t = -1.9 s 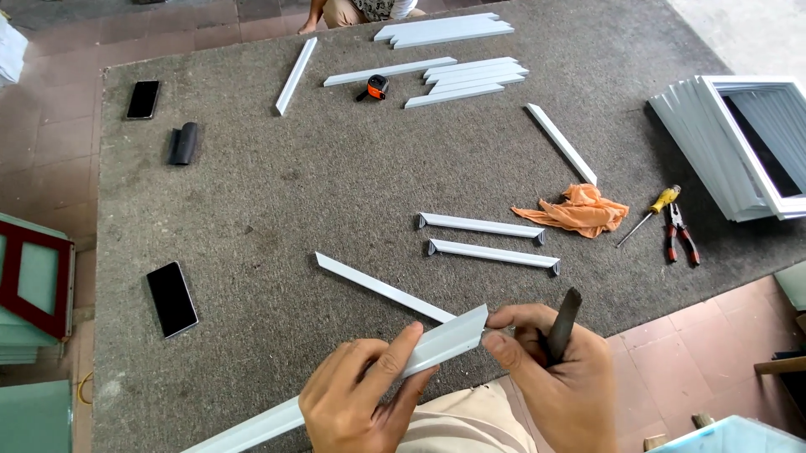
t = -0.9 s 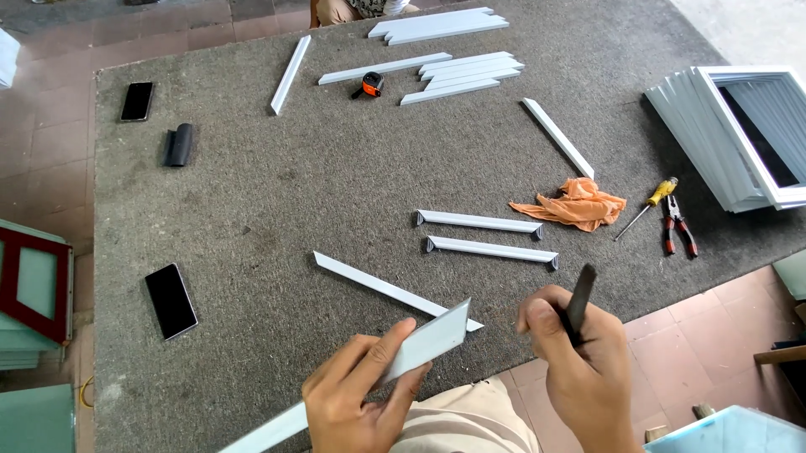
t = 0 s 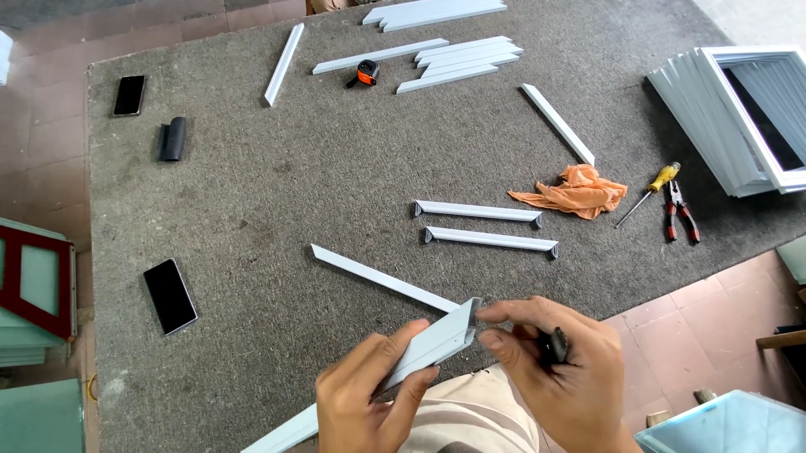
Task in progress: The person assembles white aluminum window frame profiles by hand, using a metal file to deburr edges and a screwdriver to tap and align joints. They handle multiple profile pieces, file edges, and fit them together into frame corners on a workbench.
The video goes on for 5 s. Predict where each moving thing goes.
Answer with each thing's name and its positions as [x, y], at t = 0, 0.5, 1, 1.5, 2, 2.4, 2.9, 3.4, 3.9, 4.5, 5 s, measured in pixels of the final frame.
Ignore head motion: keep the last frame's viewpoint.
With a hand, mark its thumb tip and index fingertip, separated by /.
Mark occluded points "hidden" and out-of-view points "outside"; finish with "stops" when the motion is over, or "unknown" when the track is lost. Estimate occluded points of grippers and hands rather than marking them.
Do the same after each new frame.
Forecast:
dark metal hand file: [555, 349] [555, 336] [513, 326] [529, 325] [581, 318] [575, 323] [580, 288] [540, 294] [549, 303] [547, 333] [553, 309]
long white mitered aluminum profile: [353, 398] [341, 397] [355, 395] [342, 394] [326, 391] [337, 393] [356, 394] [366, 395] [364, 399] [357, 393] [323, 361]
left hand: [433, 366]/[422, 322] [439, 356]/[420, 323] [421, 367]/[419, 322] [431, 359]/[415, 318] [428, 353]/[416, 321] [429, 363]/[420, 328] [431, 367]/[424, 323] [433, 367]/[437, 334] [430, 373]/[434, 336] [442, 361]/[430, 318] [405, 349]/[404, 335]
right hand: [482, 328]/[482, 321] [482, 325]/[492, 332] [495, 333]/[515, 341] [512, 332]/[523, 324] [518, 321]/[529, 303] [514, 332]/[519, 307] [546, 278]/[550, 272] [519, 290]/[523, 297] [506, 310]/[488, 298] [482, 330]/[491, 326] [529, 311]/[530, 316]

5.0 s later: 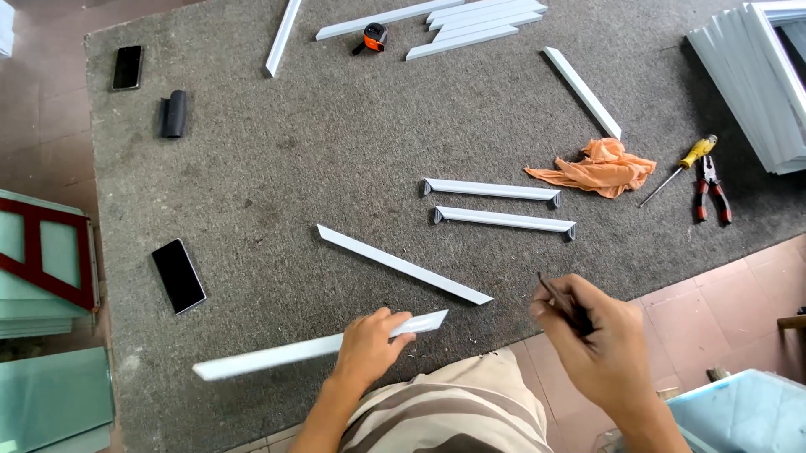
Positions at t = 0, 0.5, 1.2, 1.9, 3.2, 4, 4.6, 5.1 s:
dark metal hand file: [570, 311] [563, 326] [610, 250] [611, 226] [588, 188] [600, 232] [576, 222] [567, 193]
long white mitered aluminum profile: [330, 345] [362, 309] [407, 282] stops
long white mitered aluminum profile: [402, 266] [402, 266] [443, 241] [497, 224] [546, 241] [535, 236] [530, 229] [479, 239]
left hand: [413, 336]/[411, 321] [434, 317]/[437, 301] [476, 228]/[474, 238] [508, 227]/[507, 228] [581, 223]/[556, 232] [584, 233]/[551, 245] [584, 231]/[546, 241] [530, 219]/[507, 225]
right hand: [543, 309]/[544, 315] [555, 330]/[560, 334] [607, 245]/[612, 238] [539, 218]/[535, 206] [605, 183]/[571, 185] [627, 230]/[583, 233] [606, 213]/[567, 226] [542, 225]/[531, 217]

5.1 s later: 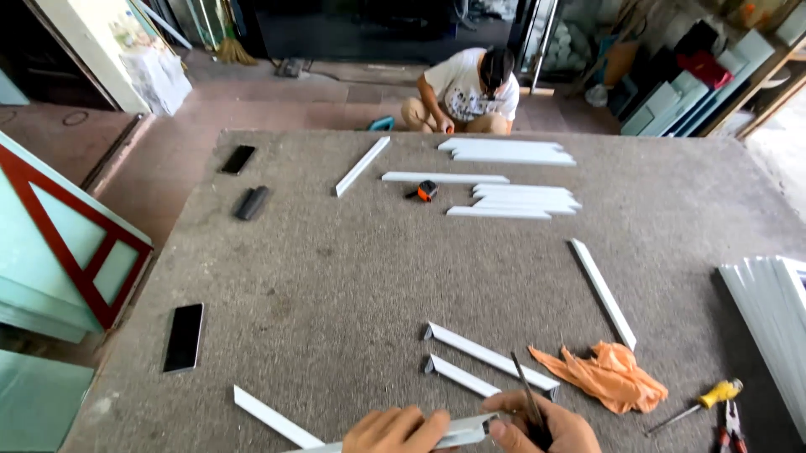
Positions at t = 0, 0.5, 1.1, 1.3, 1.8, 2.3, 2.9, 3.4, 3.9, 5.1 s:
dark metal hand file: [531, 404] [537, 411] [544, 422] [539, 424] [512, 425] [512, 410] [518, 414] [532, 443] [519, 448] outside
long white mitered aluminum profile: [384, 445] [466, 424] outside outside outside outside outside outside outside outside
left hand: [453, 435]/[439, 429] [456, 414]/[447, 399] [442, 440]/[430, 444] [439, 433]/outside outside [440, 452]/[440, 433] outside/[425, 445] outside outside outside

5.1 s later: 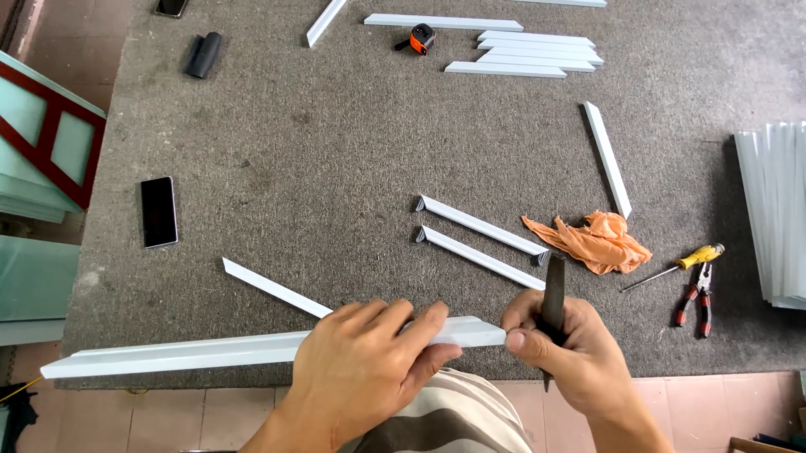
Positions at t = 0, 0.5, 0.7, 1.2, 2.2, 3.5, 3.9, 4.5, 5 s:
dark metal hand file: [552, 315] [577, 306] [563, 305] [515, 331] [577, 344] [540, 332] [543, 327] [594, 245] [561, 263]
long white mitered aluminum profile: [290, 349] [309, 363] [320, 363] [337, 371] [329, 365] [355, 273] [356, 245] [329, 270] [303, 305]
left hand: [459, 348]/[437, 315] [449, 329]/[432, 298] [447, 332]/[433, 313] [456, 354]/[430, 345] [469, 359]/[445, 330] [338, 251]/[313, 256] [339, 200]/[322, 200] [383, 248]/[423, 219] [424, 303]/[430, 263]
right hand: [505, 334]/[509, 341] [537, 300]/[531, 317] [532, 310]/[525, 311] [542, 329]/[514, 341] [535, 345]/[517, 335] [520, 328]/[526, 355] [525, 321]/[523, 334] [526, 234]/[515, 237] [584, 261]/[560, 307]

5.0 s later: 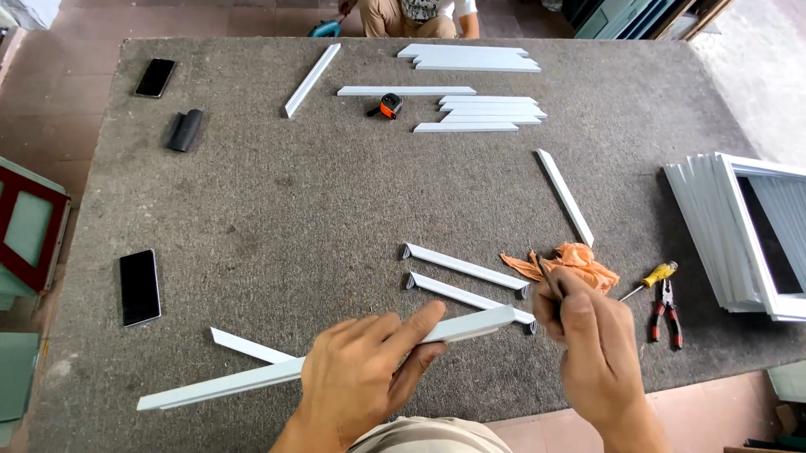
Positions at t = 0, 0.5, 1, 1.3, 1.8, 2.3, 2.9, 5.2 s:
dark metal hand file: [555, 293] [540, 345] [542, 376] [535, 362] [576, 353] [555, 353] [531, 344] hidden
long white mitered aluminum profile: [327, 361] [327, 362] [324, 360] [311, 361] [323, 363] [366, 395] [370, 406] hidden
left hand: [440, 345]/[440, 306] [452, 365]/[455, 330] [450, 366]/[454, 340] [442, 350]/[446, 343] [442, 354]/[445, 338] [445, 380]/[434, 389] [442, 386]/[450, 364] unknown
right hand: [575, 289]/[560, 332] [551, 352]/[535, 360] [553, 374]/[524, 363] [545, 367]/[521, 365] [549, 352]/[530, 372] [527, 344]/[517, 363] [483, 346]/[496, 361] unknown

